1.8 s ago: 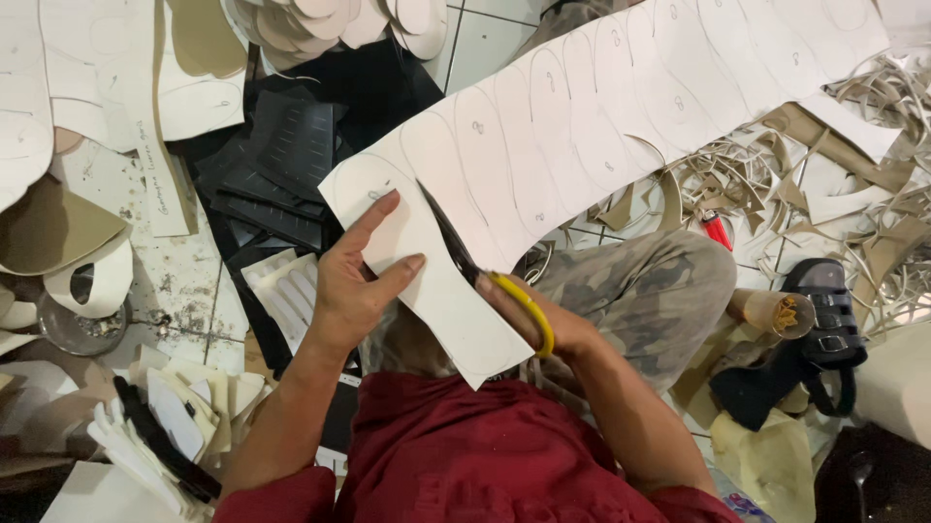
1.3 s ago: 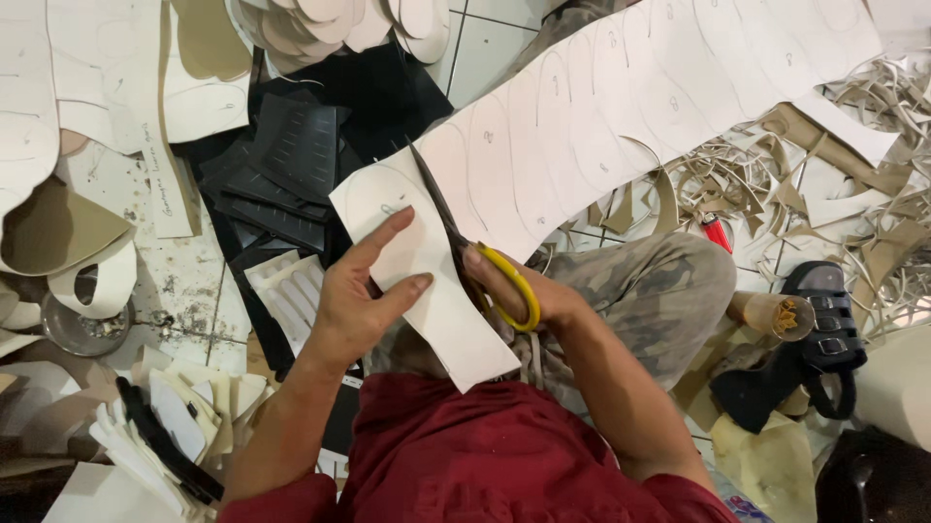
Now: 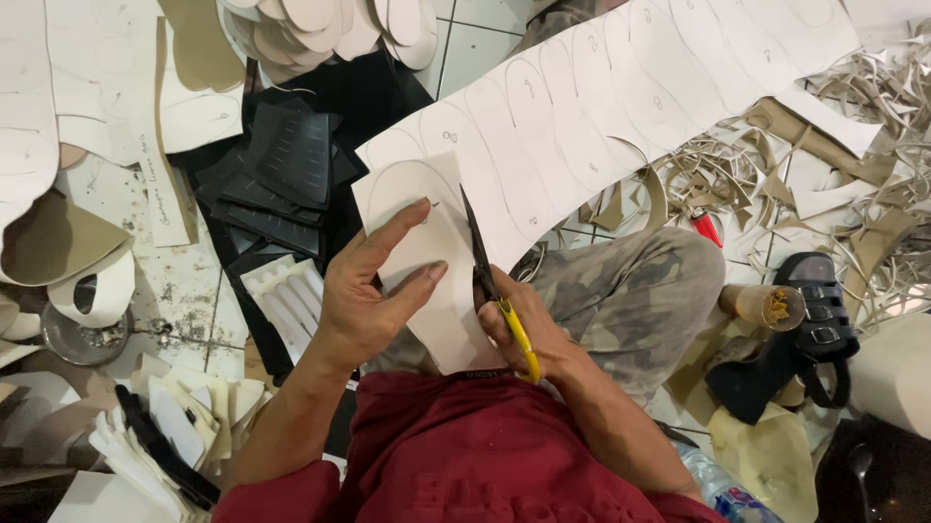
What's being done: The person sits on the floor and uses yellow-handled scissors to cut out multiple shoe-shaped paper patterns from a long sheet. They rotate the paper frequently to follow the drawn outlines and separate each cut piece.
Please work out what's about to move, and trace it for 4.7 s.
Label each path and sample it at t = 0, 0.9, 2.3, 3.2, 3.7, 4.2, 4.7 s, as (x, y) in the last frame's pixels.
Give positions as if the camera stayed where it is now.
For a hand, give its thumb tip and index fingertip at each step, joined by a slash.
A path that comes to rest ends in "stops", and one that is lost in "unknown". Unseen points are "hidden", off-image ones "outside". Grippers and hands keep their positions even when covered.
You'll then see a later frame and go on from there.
yellow-handled scissors: (492, 291) (499, 281) (545, 262) (541, 279) (546, 279) (555, 284) (555, 276)
shoe-shaped paper pattern: (433, 261) (440, 282) (356, 252) (422, 174) (421, 171) (409, 149) (415, 150)
left hand: (440, 270)/(425, 209) (449, 285)/(449, 226) (358, 229)/(294, 141) (516, 221)/(507, 191) (513, 220)/(505, 191) (502, 219)/(494, 179) (501, 237)/(501, 202)
right hand: (488, 299)/(479, 308) (492, 292)/(486, 279) (536, 270)/(551, 290) (524, 293)/(500, 294) (536, 283)/(519, 298) (554, 291)/(545, 305) (549, 294)/(542, 297)

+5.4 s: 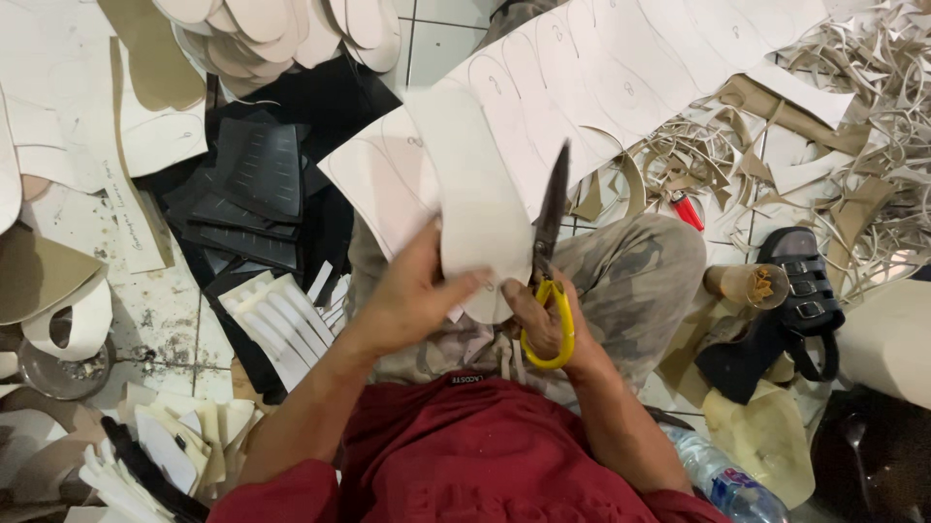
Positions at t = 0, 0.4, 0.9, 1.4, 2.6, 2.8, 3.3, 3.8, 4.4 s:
yellow-handled scissors: (544, 269) (514, 284) (510, 294) (507, 293) (524, 308) (530, 311) (526, 317) (525, 292) (521, 270)
shoe-shaped paper pattern: (477, 203) (426, 191) (408, 177) (414, 190) (449, 239) (460, 246) (466, 250) (477, 261) (467, 271)
left hand: (481, 278)/(479, 213) (441, 231)/(424, 161) (446, 229)/(425, 170) (427, 217)/(419, 170) (445, 230)/(429, 163) (461, 241)/(445, 175) (456, 230)/(444, 169) (477, 245)/(467, 179) (470, 251)/(470, 195)
right hand: (507, 281)/(501, 295) (506, 304)/(487, 310) (498, 302)/(481, 297) (500, 312)/(510, 319) (495, 301)/(467, 266) (498, 296)/(472, 271) (496, 329)/(470, 256) (497, 289)/(487, 282) (513, 279)/(487, 258)

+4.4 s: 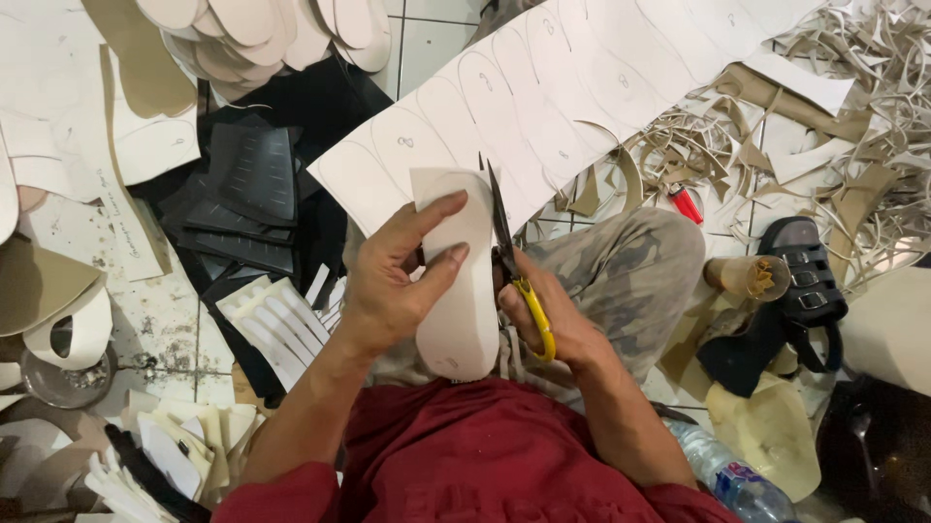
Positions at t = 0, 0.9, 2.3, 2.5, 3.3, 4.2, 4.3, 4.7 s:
yellow-handled scissors: (514, 270) (522, 269) (538, 296) (536, 295) (569, 258) (521, 266) stops
shoe-shaped paper pattern: (457, 273) (456, 274) (396, 299) (395, 302) (316, 75) (430, 171) stops
left hand: (460, 253)/(458, 197) (466, 268)/(466, 207) (407, 283)/(449, 238) (408, 288)/(453, 245) (221, 156)/(184, 159) (506, 217)/(453, 184) stops
right hand: (505, 280)/(480, 259) (516, 281)/(500, 287) (527, 310)/(550, 316) (522, 316)/(546, 313) (559, 261)/(544, 283) (513, 278)/(480, 259) (512, 275)/(488, 256) (506, 271)/(487, 265)

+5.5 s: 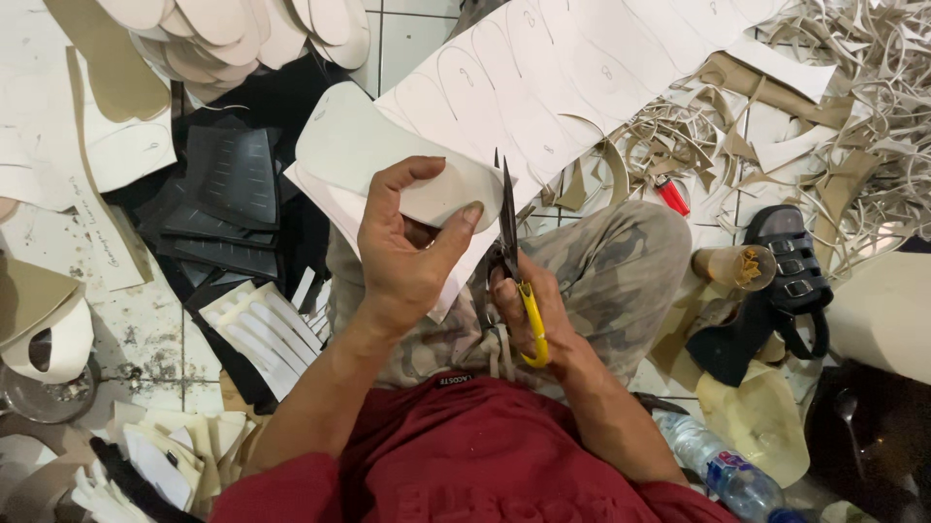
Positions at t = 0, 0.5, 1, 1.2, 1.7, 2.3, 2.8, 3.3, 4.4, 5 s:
yellow-handled scissors: (515, 270) (507, 273) (513, 269) (515, 271) (514, 277) (505, 276) (507, 274) (550, 250) (515, 284) (486, 299)
long paper sheet with drawn outlines: (547, 87) (547, 87) (547, 87) (547, 87) (547, 87) (547, 87) (547, 87) (547, 87) (535, 76) (514, 75)
shoe-shaped paper pattern: (396, 157) (398, 148) (393, 136) (397, 130) (403, 132) (395, 121) (415, 134) (367, 119) hidden hidden
left hand: (469, 212)/(429, 172) (457, 202)/(426, 158) (466, 216)/(437, 155) (463, 219)/(438, 152) (451, 225)/(435, 152) (439, 210)/(415, 133) (456, 222)/(436, 146) (389, 194)/(375, 132) (394, 216)/(386, 167) (383, 210)/(328, 132)
right hand: (510, 276)/(494, 290) (499, 284)/(485, 293) (511, 277)/(491, 283) (512, 277)/(496, 293) (511, 285)/(510, 298) (498, 294)/(502, 299) (505, 286)/(502, 302) (538, 252)/(528, 274) (512, 297)/(502, 312) (484, 315)/(475, 332)

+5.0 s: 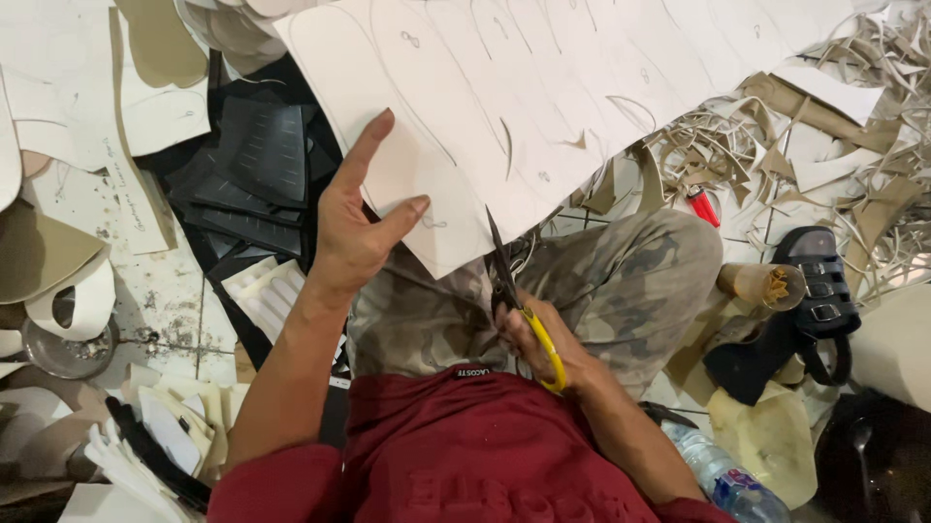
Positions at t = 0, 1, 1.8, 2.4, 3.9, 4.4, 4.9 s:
yellow-handled scissors: (514, 298) (496, 296) (482, 279) (484, 285) (512, 363) (504, 376) (467, 316)
long paper sheet with drawn outlines: (567, 73) (553, 104) (554, 102) (555, 102) (573, 104) stops
shoe-shaped paper pattern: hidden (368, 204) (368, 213) (373, 221) (402, 269) (402, 273) (407, 283)
left hand: (423, 200)/(378, 117) (402, 237)/(372, 166) (398, 248)/(373, 174) (381, 230)/(354, 159) (389, 251)/(354, 178) (393, 252)/(358, 181) (401, 264)/(360, 185)
right hand: (511, 314)/(498, 330) (493, 308)/(511, 334) (484, 297)/(500, 324) (477, 299)/(500, 321) (454, 349)/(434, 305) (434, 342)/(421, 316) (423, 301)/(416, 298)

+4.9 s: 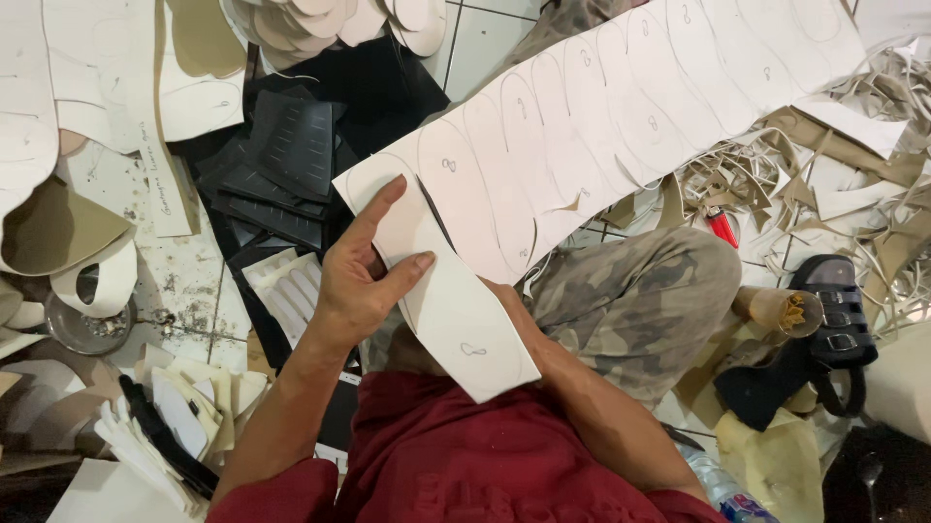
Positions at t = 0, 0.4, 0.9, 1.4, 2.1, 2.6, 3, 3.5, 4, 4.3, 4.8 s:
yellow-handled scissors: (490, 317) (464, 265) (483, 270) (495, 284) (506, 281) (516, 282) (524, 284) (542, 289) (553, 291) (606, 248) (556, 280)
shoe-shaped paper pattern: (436, 279) (437, 303) (418, 291) (454, 276) (456, 273) (458, 275) (451, 280) (449, 285) (441, 292) (380, 180) (489, 155)
left hand: (432, 260)/(399, 180) (432, 271)/(403, 185) (415, 259)/(401, 211) (463, 256)/(458, 215) (470, 256)/(466, 217) (475, 269)/(480, 225) (468, 272)/(475, 223) (462, 281)/(474, 232) (457, 280)/(478, 236) (317, 162)/(225, 123) (502, 219)/(488, 159)
right hand: (448, 298)/(440, 295) (466, 278)/(458, 296) (486, 291)/(462, 303) (485, 305)/(485, 290) (498, 296)/(495, 302) (513, 293)/(506, 301) (518, 299)/(522, 307) (536, 301)/(546, 305) (542, 306)/(562, 312) (588, 250)/(586, 273) (550, 294)/(525, 299)

